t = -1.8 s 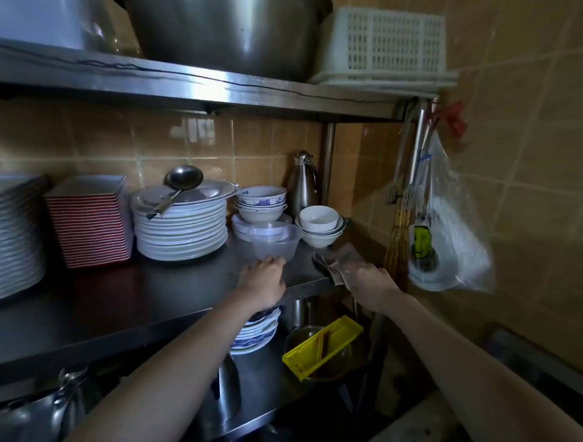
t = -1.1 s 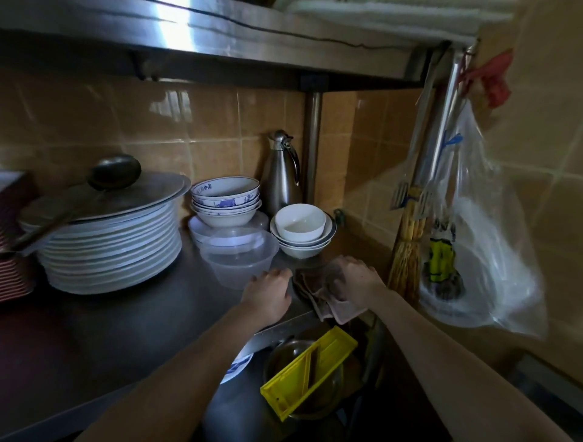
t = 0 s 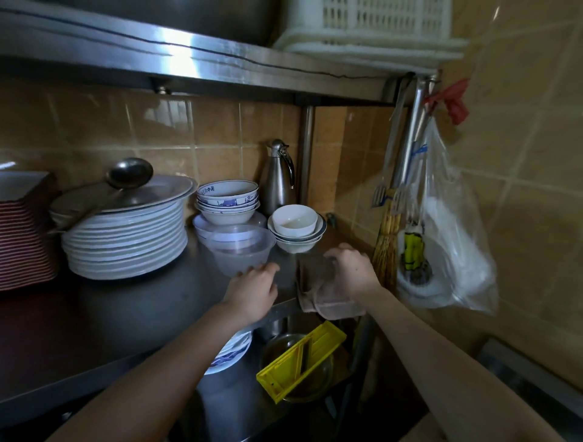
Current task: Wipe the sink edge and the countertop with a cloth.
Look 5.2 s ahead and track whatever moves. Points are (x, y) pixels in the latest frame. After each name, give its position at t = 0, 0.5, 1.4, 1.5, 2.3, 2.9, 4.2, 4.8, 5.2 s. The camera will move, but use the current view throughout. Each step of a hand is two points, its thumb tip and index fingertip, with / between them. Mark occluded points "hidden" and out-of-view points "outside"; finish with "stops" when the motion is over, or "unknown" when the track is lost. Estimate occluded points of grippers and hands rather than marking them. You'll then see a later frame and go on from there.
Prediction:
brownish-grey cleaning cloth: (326, 290) (364, 356) (398, 436) (390, 441) outside outside outside outside outside
left hand: (275, 281)/(277, 264) (274, 339)/(278, 318) outside/(303, 428) outside/(303, 432) outside outside outside outside outside
right hand: (336, 271)/(322, 255) (367, 308)/(346, 299) (408, 403)/(388, 391) (398, 422)/(384, 413) outside outside outside outside outside

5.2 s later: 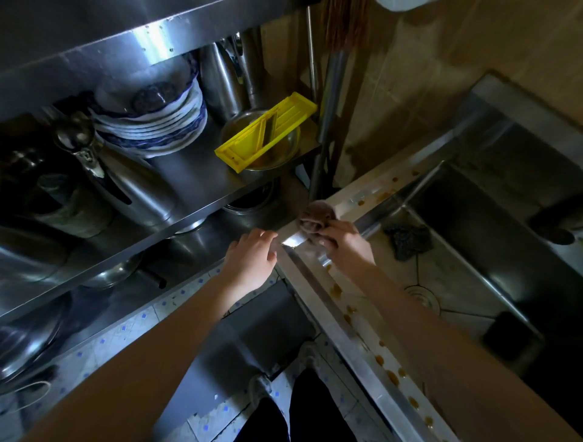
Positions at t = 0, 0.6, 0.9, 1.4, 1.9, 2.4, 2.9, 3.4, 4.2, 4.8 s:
brownish-grey cleaning cloth: (316, 221) (365, 190) (362, 188) (401, 163) (405, 161) (426, 150) (442, 137) (486, 165) (509, 185) (490, 172)
left hand: (273, 248)/(275, 229) (298, 229)/(299, 213) (321, 215)/(318, 197) (341, 200)/(342, 185) (364, 181)/(365, 164) (388, 164)/(389, 150) (406, 161)/(409, 146) (410, 161)/(424, 146) stops
right hand: (323, 241)/(318, 237) (360, 207)/(361, 200) (365, 209)/(362, 201) (402, 182)/(400, 174) (408, 180)/(404, 170) (419, 168)/(422, 161) (438, 150)/(444, 138) (481, 185)/(490, 166) (506, 208)/(517, 186) (487, 190)/(496, 169)

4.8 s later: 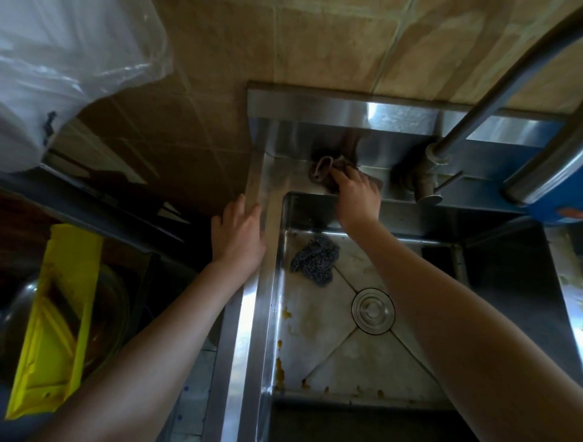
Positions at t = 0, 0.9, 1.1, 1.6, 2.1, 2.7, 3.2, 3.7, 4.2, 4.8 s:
brownish-grey cleaning cloth: (332, 172) (275, 189) (272, 207) (260, 278) (250, 375) outside outside outside outside outside
left hand: (261, 226)/(259, 199) (250, 255)/(242, 226) (234, 278)/(223, 249) (215, 351)/(203, 320) outside/(182, 409) outside/(188, 418) outside/(213, 412) outside/(218, 424) outside/(219, 418) outside/(259, 432)
right hand: (344, 192)/(334, 166) (287, 208)/(273, 186) (284, 228)/(267, 207) (285, 298)/(255, 282) (289, 384)/(245, 381) outside outside outside outside outside

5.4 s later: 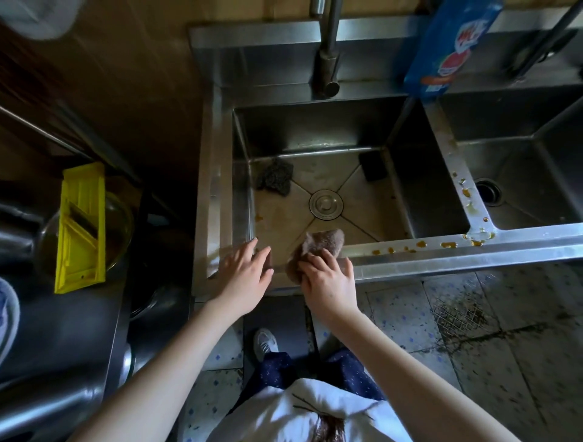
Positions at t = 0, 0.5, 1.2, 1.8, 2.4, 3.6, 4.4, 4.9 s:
brownish-grey cleaning cloth: (316, 252) (417, 242) (459, 241) (458, 238) (469, 229) (452, 183) (428, 120) (426, 116)
left hand: (272, 266)/(268, 244) (319, 268)/(309, 241) (385, 260)/(371, 233) (395, 255)/(382, 244) (430, 240)/(414, 228) (445, 227)/(434, 226) (440, 200)/(428, 200) (453, 181)/(436, 179)
right hand: (306, 284)/(303, 272) (409, 265)/(404, 254) (463, 264)/(451, 253) (452, 255)/(452, 259) (497, 252)/(483, 239) (476, 189)/(465, 190) (452, 118)/(437, 118) (448, 122)/(433, 117)

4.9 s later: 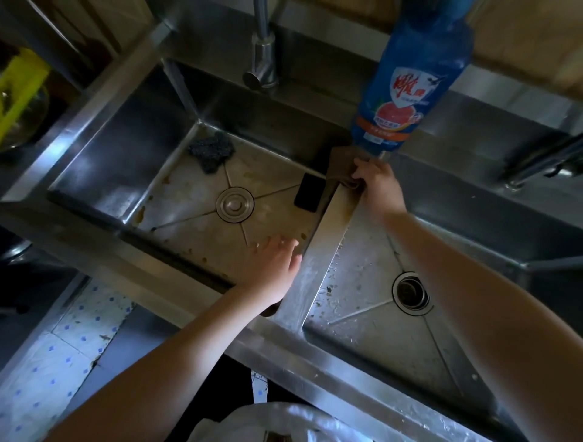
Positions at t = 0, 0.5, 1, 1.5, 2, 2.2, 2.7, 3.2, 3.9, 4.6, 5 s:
brownish-grey cleaning cloth: (346, 166) (343, 173) (345, 169) (315, 233) (314, 232) (297, 269) (278, 300) (268, 297) (252, 299) (280, 192) (305, 98)
left hand: (298, 253)/(295, 240) (315, 254)/(304, 238) (295, 257)/(286, 243) (273, 278)/(267, 266) (238, 298)/(238, 286) (232, 302)/(231, 290) (222, 294)/(222, 281) (204, 274)/(206, 260) (177, 258)/(184, 246) (197, 197)/(202, 187) (220, 145)/(224, 136)
right hand: (367, 187)/(355, 172) (369, 188)/(355, 180) (368, 187)/(355, 176) (337, 254)/(324, 243) (327, 257)/(320, 243) (308, 299)/(301, 285) (288, 330)/(281, 323) (277, 324)/(269, 316) (255, 316)/(255, 302) (292, 197)/(297, 186) (317, 92)/(320, 83)

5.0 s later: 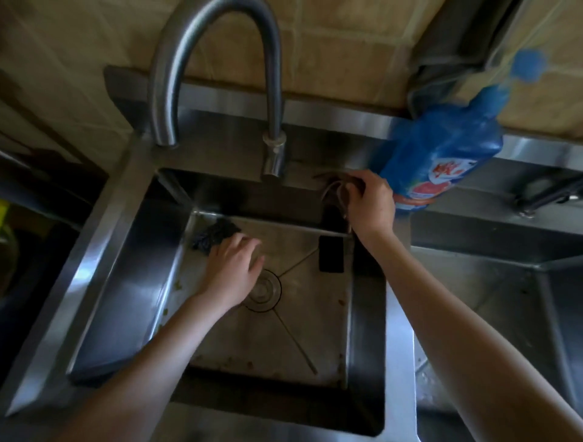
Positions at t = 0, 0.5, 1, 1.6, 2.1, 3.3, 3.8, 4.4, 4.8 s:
brownish-grey cleaning cloth: (339, 190) (335, 175) (307, 167) (309, 167) (338, 170) (343, 256) (342, 295) (341, 314) (340, 355)
left hand: (262, 256)/(259, 242) (264, 196)/(262, 185) (251, 195)/(256, 176) (256, 193)/(258, 182) (256, 194)/(258, 182) (243, 301)/(248, 275) (253, 353)/(257, 323) (257, 389)/(259, 363) (259, 405)/(256, 388)
right hand: (351, 183)/(350, 173) (337, 185)/(339, 177) (299, 183)/(305, 171) (294, 182)/(304, 172) (325, 189)/(336, 177) (357, 255)/(349, 251) (359, 283)/(354, 279) (364, 301)/(357, 300) (354, 357)/(354, 343)

